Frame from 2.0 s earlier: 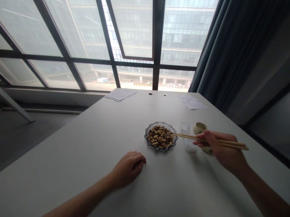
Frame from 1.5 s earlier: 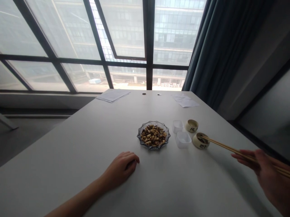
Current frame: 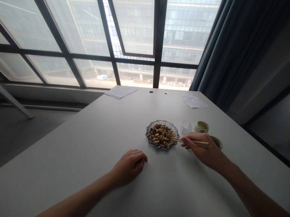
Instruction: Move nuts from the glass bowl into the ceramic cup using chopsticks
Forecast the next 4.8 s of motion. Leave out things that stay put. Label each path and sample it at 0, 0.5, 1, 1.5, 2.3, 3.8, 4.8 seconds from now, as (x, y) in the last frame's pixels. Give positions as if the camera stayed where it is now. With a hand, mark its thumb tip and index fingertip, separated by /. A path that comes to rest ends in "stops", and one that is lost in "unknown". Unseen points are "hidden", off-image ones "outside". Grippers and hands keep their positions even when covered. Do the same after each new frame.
pair of wooden chopsticks: (191, 142) (234, 147) (275, 176) (278, 176) (192, 140) (264, 154) (236, 154)
small brown nut: hidden (185, 130) (216, 143) hidden hidden hidden hidden
right hand: (181, 138)/(181, 146) (229, 138)/(222, 139) (275, 165)/(264, 167) (279, 165)/(263, 165) (181, 134)/(184, 146) (272, 142)/(260, 148) (233, 144)/(221, 146)

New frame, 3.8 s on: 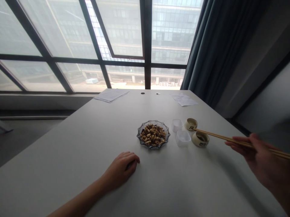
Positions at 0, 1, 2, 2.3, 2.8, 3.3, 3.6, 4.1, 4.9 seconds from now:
pair of wooden chopsticks: (240, 143) (216, 145) (175, 129) (195, 130) (247, 149) (252, 157) (252, 157) (208, 143) (175, 127)
small brown nut: hidden hidden hidden (164, 132) (203, 132) hidden hidden hidden hidden
right hand: (246, 132)/(237, 138) (213, 137)/(205, 140) (167, 126)/(169, 133) (190, 122)/(188, 128) (252, 142)/(245, 146) (254, 148)/(246, 151) (254, 149)/(245, 151) (203, 135)/(197, 139) (166, 125)/(169, 133)

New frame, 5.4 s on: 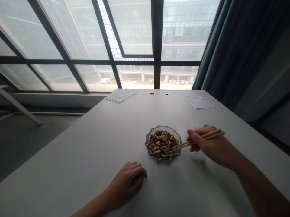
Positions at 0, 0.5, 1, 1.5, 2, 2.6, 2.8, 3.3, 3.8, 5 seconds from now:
pair of wooden chopsticks: (198, 140) (192, 146) (195, 144) (194, 143) (194, 142) (194, 142) (194, 142) (195, 142) (194, 141) outside
left hand: (140, 176)/(145, 181) (140, 176)/(145, 181) (140, 177)/(145, 181) (140, 177)/(145, 181) (140, 177)/(145, 181) (140, 177)/(145, 181) (140, 176)/(145, 180) (140, 177)/(145, 181) (140, 177)/(145, 181) (148, 181)/(151, 186)
right hand: (184, 132)/(186, 144) (181, 137)/(183, 148) (183, 139)/(186, 146) (183, 139)/(186, 146) (181, 139)/(185, 146) (182, 135)/(185, 143) (182, 136)/(185, 143) (182, 139)/(186, 147) (182, 133)/(184, 141) outside

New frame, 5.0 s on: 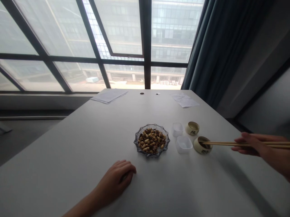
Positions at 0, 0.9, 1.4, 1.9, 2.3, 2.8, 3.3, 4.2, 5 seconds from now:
pair of wooden chopsticks: (245, 145) (262, 162) (260, 161) (192, 139) (160, 128) (173, 126) (170, 125) (167, 129) (167, 132)
left hand: (132, 172)/(135, 176) (129, 177)/(132, 182) (128, 180)/(131, 184) (123, 175)/(128, 179) (124, 170)/(129, 172) (131, 164)/(134, 168) stops
right hand: (241, 134)/(238, 139) (257, 151)/(254, 156) (265, 154)/(259, 157) unknown

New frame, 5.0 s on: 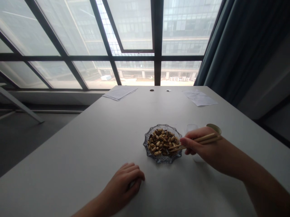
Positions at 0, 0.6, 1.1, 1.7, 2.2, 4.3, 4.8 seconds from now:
pair of wooden chopsticks: (195, 143) (192, 147) (193, 145) (190, 144) (190, 144) outside outside
left hand: (139, 179)/(143, 184) (137, 180)/(141, 186) (135, 184)/(140, 189) (134, 185)/(140, 189) (134, 185)/(140, 189) (138, 186)/(142, 191) (136, 187)/(141, 192)
right hand: (179, 141)/(184, 152) (177, 143)/(180, 155) (175, 144)/(181, 152) (174, 141)/(183, 151) (174, 143)/(181, 151) outside outside

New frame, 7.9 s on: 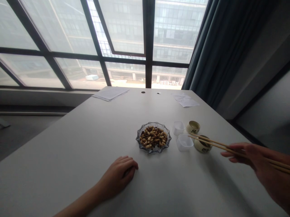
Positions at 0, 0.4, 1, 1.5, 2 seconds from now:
pair of wooden chopsticks: (236, 151) (175, 142) (176, 143) (177, 146) (175, 147)
right hand: (240, 146)/(230, 146) (165, 138)/(168, 148) (166, 139)/(167, 147) (167, 142)/(170, 152) (164, 141)/(168, 152)

